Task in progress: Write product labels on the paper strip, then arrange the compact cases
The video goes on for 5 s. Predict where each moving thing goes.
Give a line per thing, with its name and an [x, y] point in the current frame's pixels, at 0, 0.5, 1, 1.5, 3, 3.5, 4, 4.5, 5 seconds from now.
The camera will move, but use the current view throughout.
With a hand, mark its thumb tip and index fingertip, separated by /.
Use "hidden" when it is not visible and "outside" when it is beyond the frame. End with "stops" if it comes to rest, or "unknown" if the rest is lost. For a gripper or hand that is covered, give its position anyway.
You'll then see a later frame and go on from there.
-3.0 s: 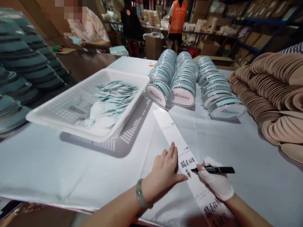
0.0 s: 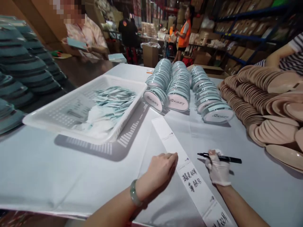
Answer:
black marker pen: [220, 158] [199, 152] [187, 148] [187, 149] [188, 148] [190, 147] [190, 148] [191, 146] [191, 146]
white paper label strip: [189, 177] [188, 172] [183, 165] stops
left hand: [174, 163]/[176, 159] [179, 169]/[172, 146] [174, 162]/[170, 137] [174, 163]/[170, 139] [174, 163]/[169, 141] [175, 163]/[169, 141] [175, 163]/[169, 142] [174, 163]/[169, 142] [174, 158]/[169, 147]
right hand: [208, 149]/[215, 156] [185, 149]/[193, 152] [174, 144]/[180, 150] [174, 146]/[180, 153] [175, 144]/[181, 151] [175, 144]/[183, 151] [176, 145]/[184, 152] [178, 143]/[184, 149] [177, 143]/[185, 149]

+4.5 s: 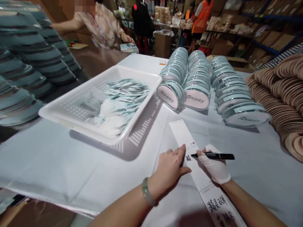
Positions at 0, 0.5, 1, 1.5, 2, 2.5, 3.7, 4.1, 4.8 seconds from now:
black marker pen: [214, 156] [213, 156] [215, 157] [214, 157] [213, 157] [217, 154] [219, 156] [221, 157] [222, 154]
left hand: [190, 171]/[184, 146] [190, 166]/[184, 151] [189, 166]/[184, 153] [190, 167]/[184, 153] [189, 166]/[184, 155] [185, 165]/[187, 153] [188, 166]/[187, 156] stops
right hand: [196, 150]/[203, 157] [196, 150]/[204, 157] [197, 150]/[205, 157] [197, 151]/[203, 159] [198, 152]/[205, 160] [204, 148]/[211, 153] [203, 150]/[209, 157] [204, 150]/[210, 157] [205, 149]/[212, 155]

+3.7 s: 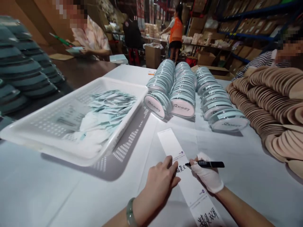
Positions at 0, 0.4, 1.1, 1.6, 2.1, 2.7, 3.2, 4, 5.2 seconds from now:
black marker pen: [205, 164] [207, 165] [208, 162] [207, 161] [207, 166] hidden hidden [202, 176] [203, 176]
left hand: [176, 178]/[176, 167] [176, 177]/[175, 167] [177, 177]/[175, 166] [177, 176]/[174, 166] [179, 184]/[173, 162] [179, 186]/[172, 160] stops

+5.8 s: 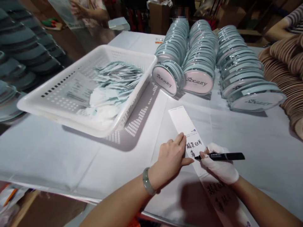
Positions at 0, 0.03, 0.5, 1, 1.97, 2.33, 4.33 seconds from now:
black marker pen: [221, 156] [220, 156] [223, 152] [222, 153] [225, 152] [228, 145] hidden
white paper label strip: [201, 165] [201, 165] [201, 165] [201, 165] [201, 165] [201, 165] [213, 184]
left hand: [192, 162]/[184, 138] [192, 162]/[184, 138] [192, 161]/[184, 138] [191, 161]/[184, 138] [192, 160]/[184, 138] [192, 162]/[186, 140] [187, 151]/[188, 141]
right hand: [199, 150]/[208, 159] [199, 150]/[208, 159] [201, 145]/[211, 154] [202, 145]/[210, 154] [204, 145]/[213, 154] [210, 140]/[219, 145] unknown

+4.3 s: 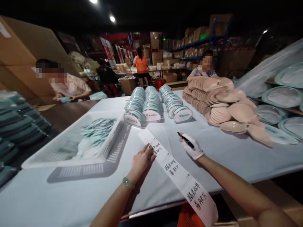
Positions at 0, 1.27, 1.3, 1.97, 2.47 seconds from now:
black marker pen: hidden outside outside [210, 212] [252, 201]
white paper label strip: [173, 169] outside outside [191, 195] [215, 190]
left hand: [154, 155]/[153, 150] outside outside [160, 149]/[161, 151] [146, 132]/[147, 133]

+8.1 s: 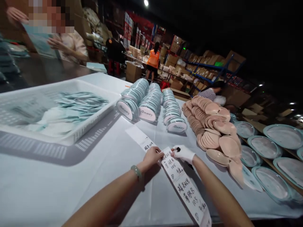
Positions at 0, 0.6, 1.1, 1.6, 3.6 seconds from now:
black marker pen: [184, 158] [182, 160] [170, 160] [174, 158] [126, 128]
white paper label strip: [172, 166] [174, 168] [159, 163] [157, 151] [138, 176]
left hand: [162, 155]/[162, 156] [164, 152]/[162, 154] [136, 134]/[135, 127] [136, 139]/[133, 131] [100, 154]/[95, 149]
right hand: [171, 157]/[171, 154] [174, 168]/[174, 159] [166, 172]/[167, 161] [159, 155]/[167, 155] [118, 129]/[125, 131]

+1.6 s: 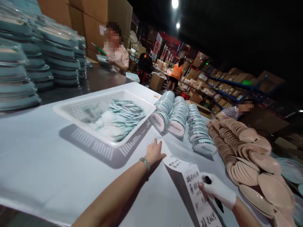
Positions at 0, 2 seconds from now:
black marker pen: [214, 194] [166, 146]
white paper label strip: [189, 177] [172, 202]
left hand: [165, 155]/[161, 145] [143, 168]/[139, 162]
right hand: [196, 184]/[203, 185] [159, 146]/[165, 149]

